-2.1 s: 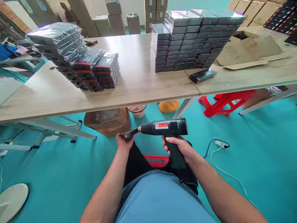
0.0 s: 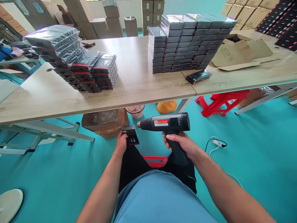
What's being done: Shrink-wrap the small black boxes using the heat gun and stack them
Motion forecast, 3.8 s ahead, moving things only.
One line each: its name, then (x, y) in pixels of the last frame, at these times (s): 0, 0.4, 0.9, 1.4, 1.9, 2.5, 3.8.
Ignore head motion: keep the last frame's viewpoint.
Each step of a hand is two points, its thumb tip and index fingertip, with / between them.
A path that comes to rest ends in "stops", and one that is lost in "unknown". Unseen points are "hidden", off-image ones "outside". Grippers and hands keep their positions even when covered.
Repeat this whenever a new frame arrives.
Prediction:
black heat gun: (170, 123) (164, 135) (165, 133) (162, 123) (154, 125) (162, 135) (156, 128)
small black box in plastic film: (130, 135) (131, 147) (131, 147) (132, 147) (132, 148) (123, 139) (132, 146)
left hand: (128, 135)/(127, 131) (124, 132)/(137, 133) (126, 133)/(135, 133) (127, 133)/(135, 133) (128, 132)/(135, 132) (116, 136)/(122, 132) (126, 140)/(130, 136)
right hand: (167, 137)/(164, 136) (164, 148)/(164, 149) (166, 147)/(168, 148) (157, 137)/(158, 136) (152, 136)/(153, 136) (160, 149)/(159, 149) (158, 144)/(158, 143)

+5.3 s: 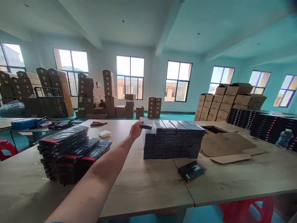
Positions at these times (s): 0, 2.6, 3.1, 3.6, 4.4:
small black box in plastic film: (146, 125) (151, 133) stops
small black box in plastic film: (99, 150) hidden outside hidden outside
left hand: (142, 127)/(142, 123) outside outside unknown

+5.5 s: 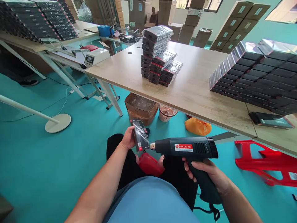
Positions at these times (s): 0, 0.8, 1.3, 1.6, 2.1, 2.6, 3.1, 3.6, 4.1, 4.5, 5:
black heat gun: (191, 149) (169, 133) (176, 146) (190, 152) (181, 145) (191, 143) (187, 136) (167, 150) (185, 136) (185, 127) (183, 124)
small black box in plastic film: (141, 136) (142, 142) (137, 141) (142, 138) (143, 138) (145, 139) (147, 143) (144, 138) stops
left hand: (136, 126)/(142, 128) (141, 127)/(145, 129) (137, 129)/(140, 132) (137, 128)/(147, 127) (138, 129)/(146, 131) (139, 129)/(148, 130) (143, 135)/(150, 137) (141, 132)/(147, 132) stops
right hand: (190, 161)/(183, 160) (163, 145)/(164, 144) (173, 161)/(173, 162) (188, 163)/(181, 161) (176, 158)/(175, 159) (186, 150)/(182, 150) (183, 146)/(178, 147) (170, 166)/(172, 166) (176, 148)/(174, 150) (176, 138)/(175, 139) (177, 136)/(176, 136)

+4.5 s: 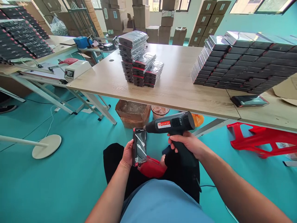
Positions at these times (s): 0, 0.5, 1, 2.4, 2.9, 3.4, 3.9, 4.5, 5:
black heat gun: (174, 124) (172, 121) (172, 128) (172, 141) (161, 140) (161, 140) (173, 135) (174, 133) (181, 140)
small black box in plastic film: (140, 146) (140, 145) (138, 144) (127, 134) (123, 138) (122, 139) (128, 137) (127, 137) (126, 136)
left hand: (135, 140)/(140, 141) (134, 138)/(140, 139) (133, 137)/(140, 137) (117, 131)/(127, 126) (117, 134)/(123, 133) (118, 134)/(124, 133) (116, 134)/(123, 133) (114, 135)/(121, 131) (122, 138)/(122, 131)
right hand: (168, 136)/(168, 137) (168, 134)/(168, 134) (171, 142)/(171, 141) (167, 158)/(168, 161) (159, 155)/(161, 160) (160, 153)/(161, 156) (166, 147)/(164, 147) (167, 145)/(165, 146) (180, 152)/(175, 152)

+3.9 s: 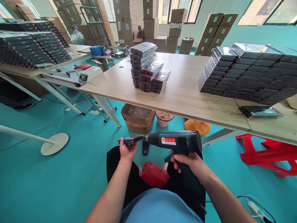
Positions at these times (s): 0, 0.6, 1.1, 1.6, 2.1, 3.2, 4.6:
black heat gun: (177, 141) (178, 139) (186, 147) (179, 151) (177, 149) (166, 150) (182, 146)
small black box in plastic film: (131, 141) (130, 140) (129, 139) (130, 141) (136, 144) (134, 148) (133, 150)
left hand: (120, 137)/(127, 135) (118, 137)/(126, 134) (125, 140)/(126, 133) (127, 142)/(128, 138) (132, 145)/(134, 141) (131, 148)/(132, 145) (129, 140)/(141, 138)
right hand: (170, 153)/(168, 153) (171, 152)/(169, 153) (184, 160)/(179, 159) (177, 165)/(174, 165) (173, 161)/(170, 160) (169, 169)/(171, 169) (179, 155)/(175, 156)

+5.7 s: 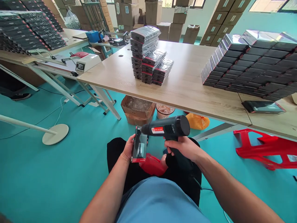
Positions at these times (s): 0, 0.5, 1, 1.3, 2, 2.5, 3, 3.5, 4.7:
black heat gun: (168, 128) (169, 123) (167, 122) (165, 138) (167, 142) (168, 141) (159, 143) (174, 136) (174, 143)
small black box in plastic film: (140, 145) (138, 146) (137, 144) (136, 142) (130, 139) (126, 135) (128, 136) stops
left hand: (137, 135)/(145, 138) (134, 135)/(143, 136) (133, 134)/(142, 134) (131, 134)/(139, 133) (122, 131)/(132, 129) (117, 130)/(125, 128) unknown
right hand: (166, 146)/(167, 148) (166, 136)/(167, 135) (164, 135)/(164, 135) (168, 152)/(169, 151) (163, 158)/(165, 160) (163, 159)/(166, 163) (158, 157)/(161, 162) (169, 147)/(166, 146) (170, 159)/(171, 163)

